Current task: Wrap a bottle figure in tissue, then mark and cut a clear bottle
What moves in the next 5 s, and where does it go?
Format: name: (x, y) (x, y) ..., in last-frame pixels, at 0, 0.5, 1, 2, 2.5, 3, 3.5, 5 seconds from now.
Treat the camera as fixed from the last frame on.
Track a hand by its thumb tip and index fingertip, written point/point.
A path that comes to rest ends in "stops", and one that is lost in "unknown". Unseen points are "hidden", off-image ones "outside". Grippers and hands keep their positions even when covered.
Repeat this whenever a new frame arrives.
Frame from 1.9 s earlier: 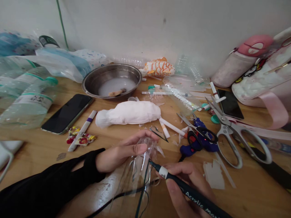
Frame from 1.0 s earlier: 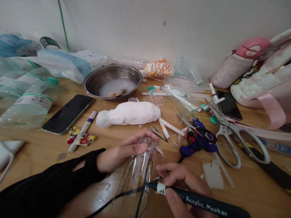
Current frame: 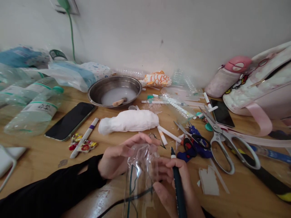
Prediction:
clear plastic bottle body: (141, 183) (141, 184) (137, 186) stops
dark green acrylic marker: (178, 187) (187, 184) (179, 201) (174, 204) (174, 199) hidden hidden hidden
left hand: (133, 155)/(151, 143) (140, 155)/(154, 153) (141, 155)/(155, 158) (141, 156)/(156, 160) (141, 157)/(155, 160) (142, 157)/(155, 159) (141, 159)/(155, 159) (137, 153)/(151, 156)
right hand: (155, 178)/(165, 169) (179, 188)/(175, 159) (163, 198)/(166, 193) (162, 200)/(165, 198) (160, 195)/(164, 192) unknown

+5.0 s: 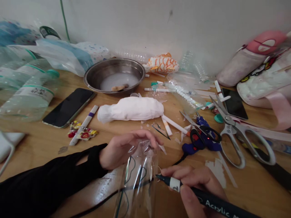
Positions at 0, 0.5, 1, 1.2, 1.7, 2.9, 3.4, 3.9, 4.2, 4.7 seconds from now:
dark green acrylic marker: hidden (183, 207) (181, 208) (182, 207) (181, 206) (186, 205) (185, 207) (184, 209) (183, 210) (202, 208)

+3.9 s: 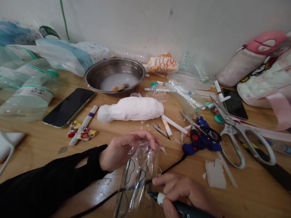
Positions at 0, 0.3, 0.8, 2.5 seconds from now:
clear plastic bottle body: (137, 180) (137, 180) (140, 179) (146, 179)
dark green acrylic marker: (184, 210) (183, 210) (202, 209) (173, 199)
small black-handled scissors: (199, 127) (199, 127) (199, 127) (204, 134)
left hand: (140, 147)/(156, 150) (140, 148)/(156, 150) (141, 145)/(156, 149) (141, 125)/(146, 127)
right hand: (161, 196)/(166, 202) (160, 204)/outside (174, 190)/(175, 195) (204, 139)/(215, 153)

